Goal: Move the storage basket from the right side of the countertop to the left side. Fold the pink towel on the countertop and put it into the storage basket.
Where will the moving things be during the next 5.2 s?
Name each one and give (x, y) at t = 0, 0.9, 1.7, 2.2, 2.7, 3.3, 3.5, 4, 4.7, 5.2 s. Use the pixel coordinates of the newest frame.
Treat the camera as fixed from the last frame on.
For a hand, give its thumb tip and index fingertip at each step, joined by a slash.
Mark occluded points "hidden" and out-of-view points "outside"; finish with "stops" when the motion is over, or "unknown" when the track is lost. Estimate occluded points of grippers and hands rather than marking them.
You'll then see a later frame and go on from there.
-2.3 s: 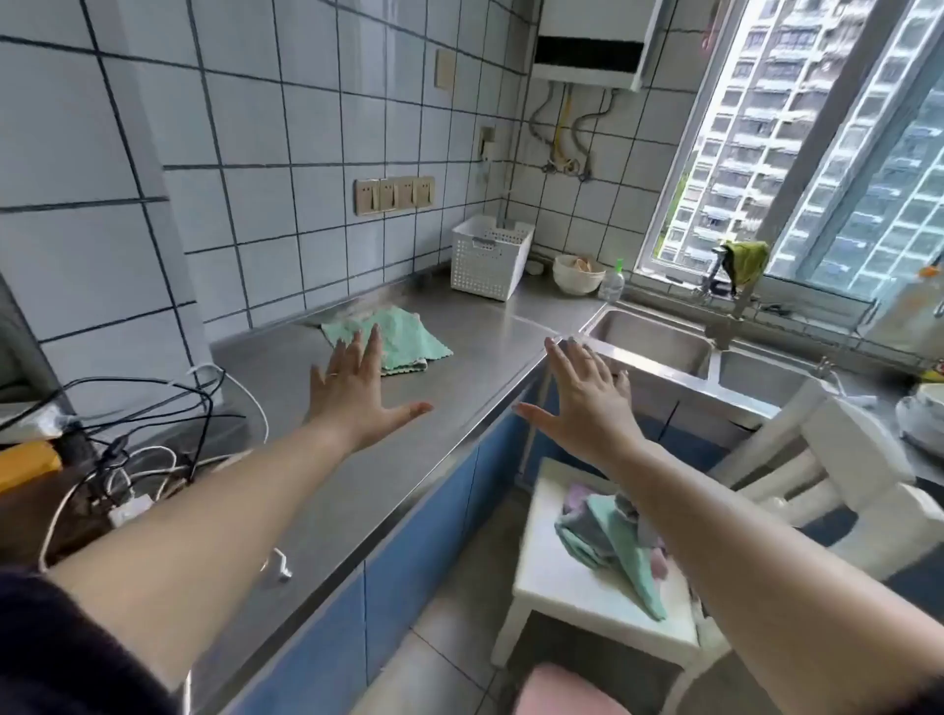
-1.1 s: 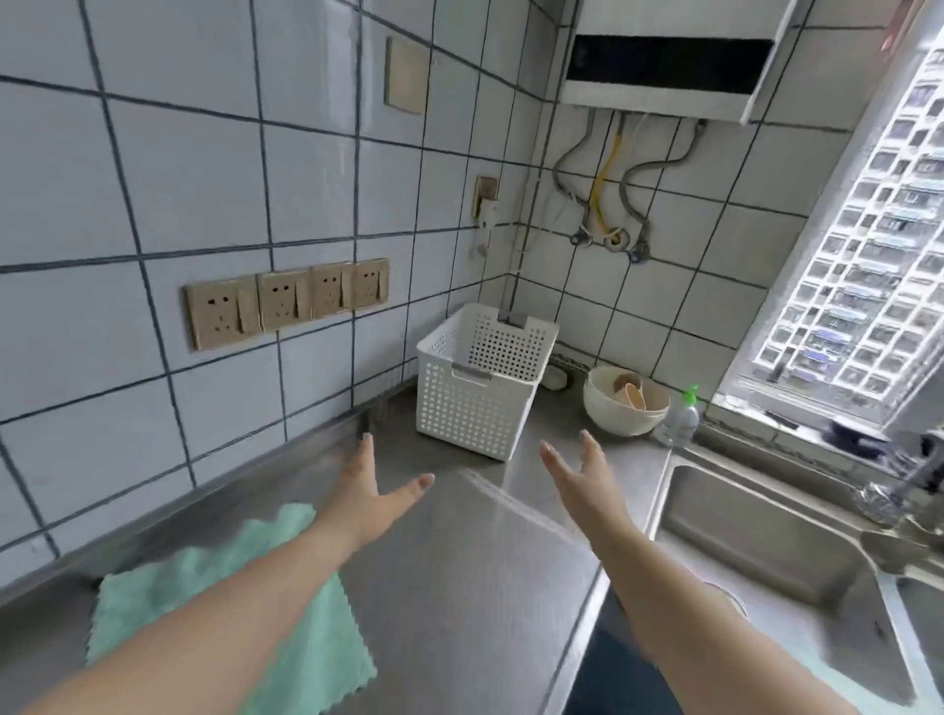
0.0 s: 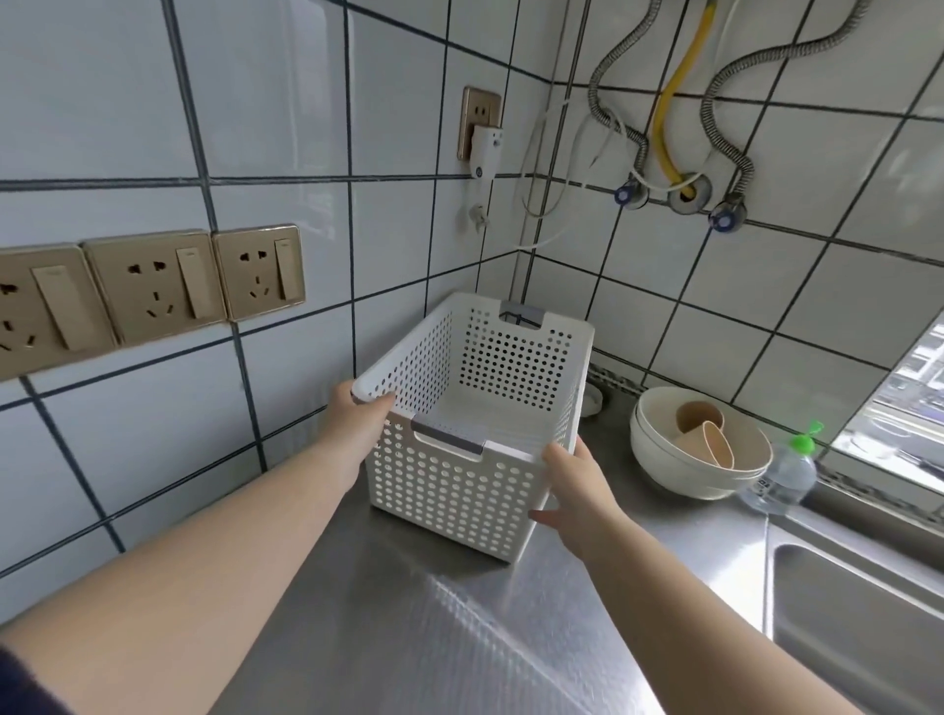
white perforated storage basket: (472, 425) outside hidden hidden hidden hidden hidden hidden hidden hidden
left hand: (392, 393)/(377, 387) outside unknown
right hand: (542, 457)/(540, 418) outside unknown

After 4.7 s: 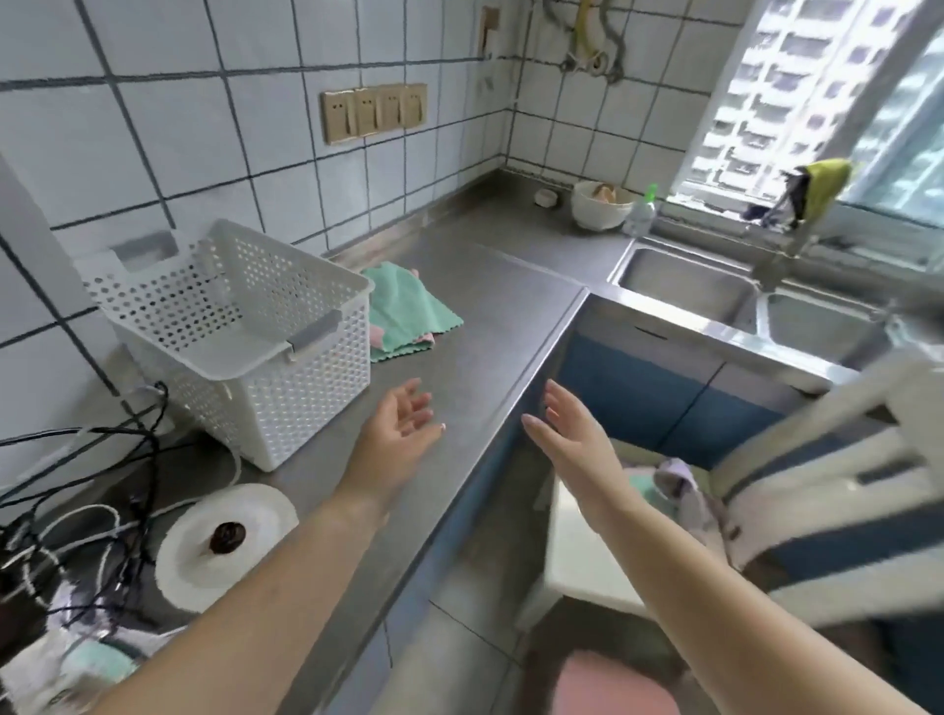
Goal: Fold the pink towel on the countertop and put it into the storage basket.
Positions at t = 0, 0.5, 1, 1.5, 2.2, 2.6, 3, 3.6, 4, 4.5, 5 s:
left hand: (437, 426)/(426, 384) (803, 601)/(798, 542) outside outside outside outside outside outside outside outside outside
right hand: (518, 415)/(542, 375) (916, 650)/outside outside outside outside outside outside outside outside outside outside

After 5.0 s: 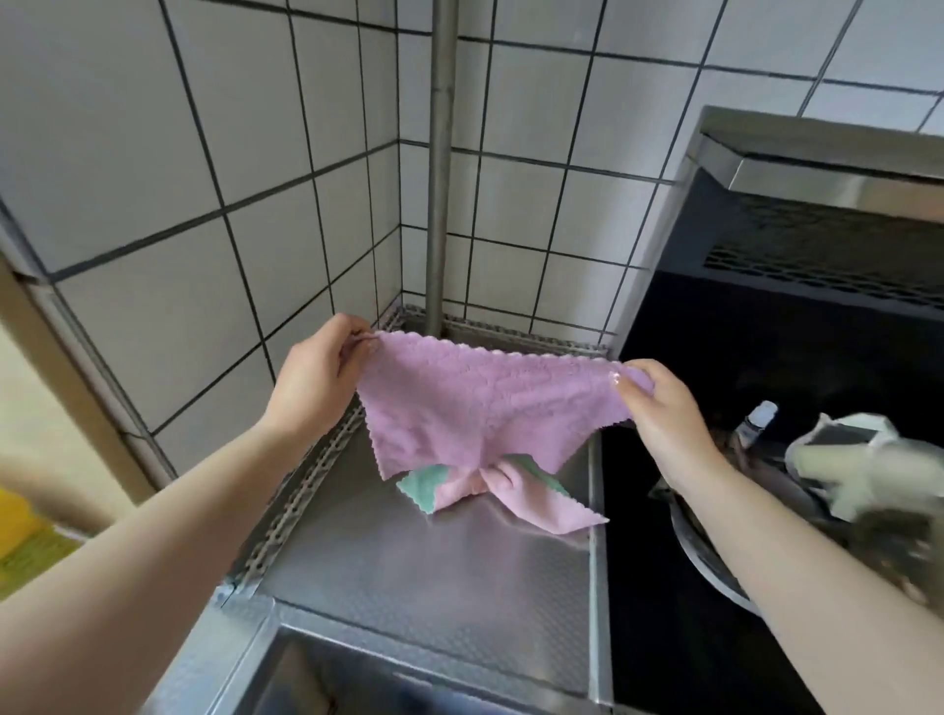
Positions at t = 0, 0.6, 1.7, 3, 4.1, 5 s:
purple towel with grey backing: (487, 402) (471, 640) (472, 602) (463, 607) (454, 630) (465, 578)
left hand: (369, 339)/(370, 332) (358, 613)/(357, 611) (380, 526)/(358, 498) (457, 661)/(463, 667) (396, 686)/(434, 644) (428, 540)/(415, 558)
right hand: (614, 373)/(608, 373) (577, 653)/(579, 656) (584, 558)/(588, 554) (493, 574)/(480, 570) (524, 701)/(473, 666) (506, 555)/(508, 573)

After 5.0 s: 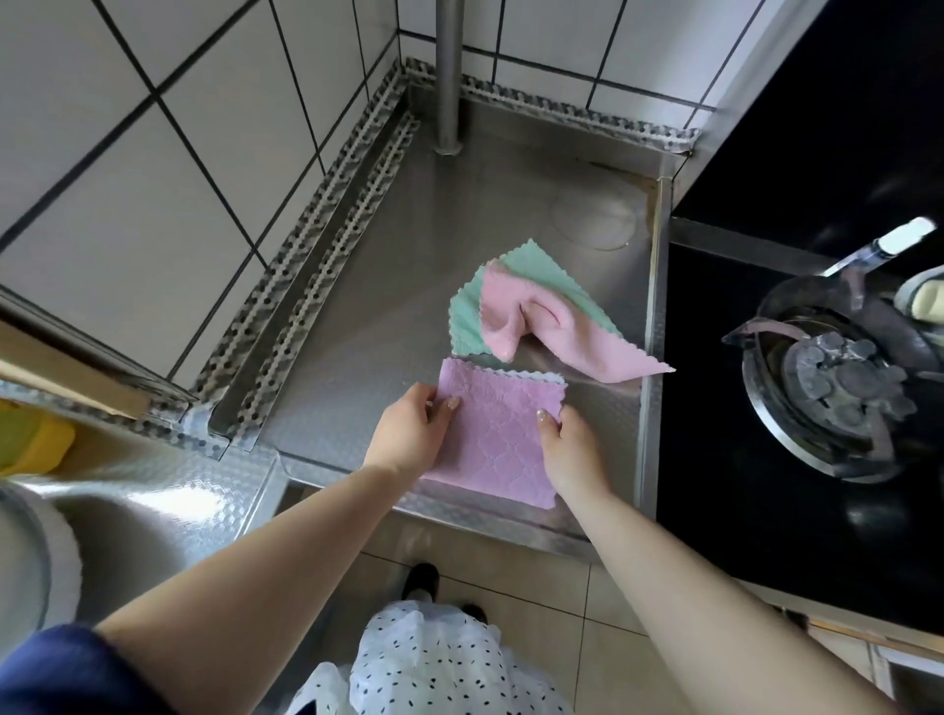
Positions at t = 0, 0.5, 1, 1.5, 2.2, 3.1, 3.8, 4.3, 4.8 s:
purple towel with grey backing: (496, 433) (499, 429) (499, 429) (491, 438) (336, 410) stops
pink towel with green backing: (543, 314) (543, 314) (543, 314) (543, 314) (543, 314) (529, 302) (545, 289) (544, 199) (568, 151)
left hand: (451, 393)/(436, 412) (460, 425)/(469, 388) (482, 437)/(477, 397) (437, 421)/(450, 393) (298, 420)/(289, 375) (458, 362)/(463, 354) (428, 207)/(440, 203) (399, 32)/(411, 27) (377, 94)/(389, 95)
right hand: (544, 409)/(546, 430) (541, 421)/(546, 390) (505, 452)/(518, 412) (540, 459)/(524, 432) (384, 433)/(373, 405) (528, 345)/(525, 317) (586, 311)/(599, 295) (738, 154)/(727, 113) (739, 154)/(710, 160)

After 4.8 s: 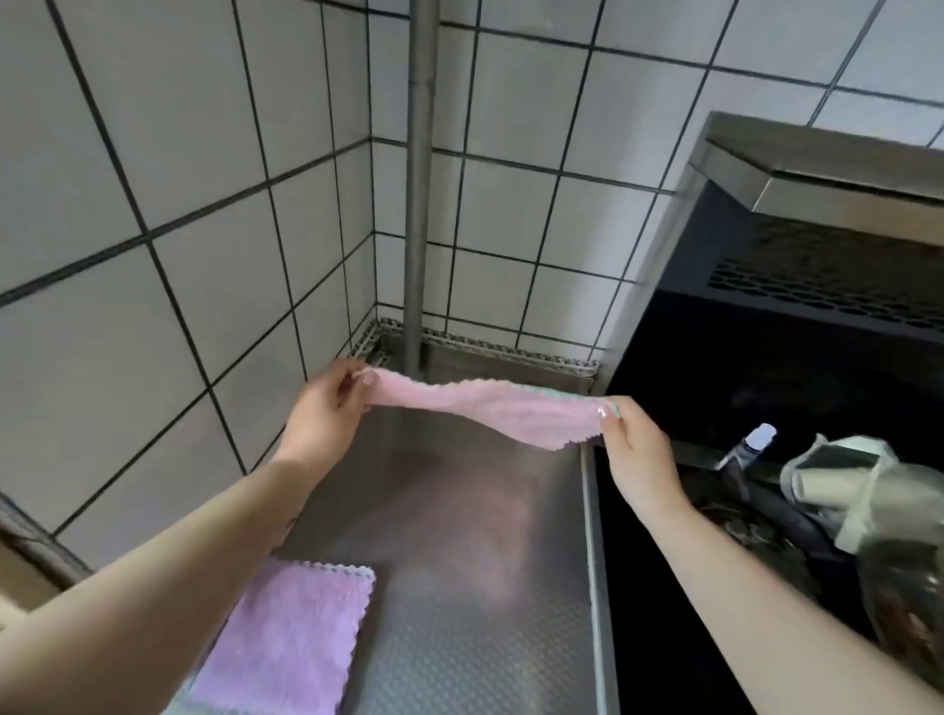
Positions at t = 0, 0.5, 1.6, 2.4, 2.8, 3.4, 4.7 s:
pink towel with green backing: (494, 408) (475, 558) (481, 530) (469, 523) (473, 536) (472, 560) (474, 495)
left hand: (363, 377)/(371, 375) (368, 547)/(366, 551) (423, 483)/(423, 462) (476, 581)/(477, 564) (462, 577)/(459, 585) (416, 580)/(429, 590) (435, 490)/(430, 478)
right hand: (605, 410)/(589, 411) (587, 585)/(579, 587) (540, 507)/(544, 481) (510, 529)/(502, 512) (498, 517)/(485, 518) (535, 611)/(512, 596) (511, 491)/(516, 469)

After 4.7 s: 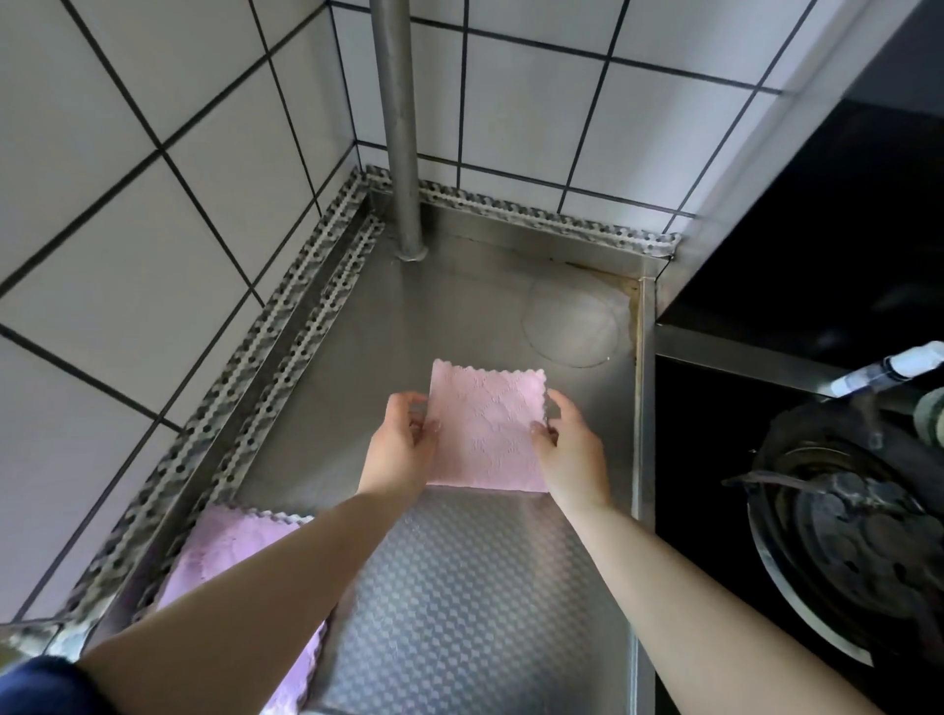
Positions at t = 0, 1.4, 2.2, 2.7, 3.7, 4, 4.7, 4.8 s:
pink towel with green backing: (487, 427) (459, 445) (244, 607) (261, 599) (272, 620) outside outside outside
left hand: (434, 419)/(428, 404) (393, 437)/(417, 404) (150, 615)/(197, 547) (239, 621)/(255, 561) (211, 602)/(219, 538) outside/(349, 618) outside outside
right hand: (537, 423)/(546, 391) (506, 464)/(501, 443) (300, 636)/(280, 595) (248, 646)/(276, 559) (295, 616)/(322, 604) outside/(452, 713) outside outside

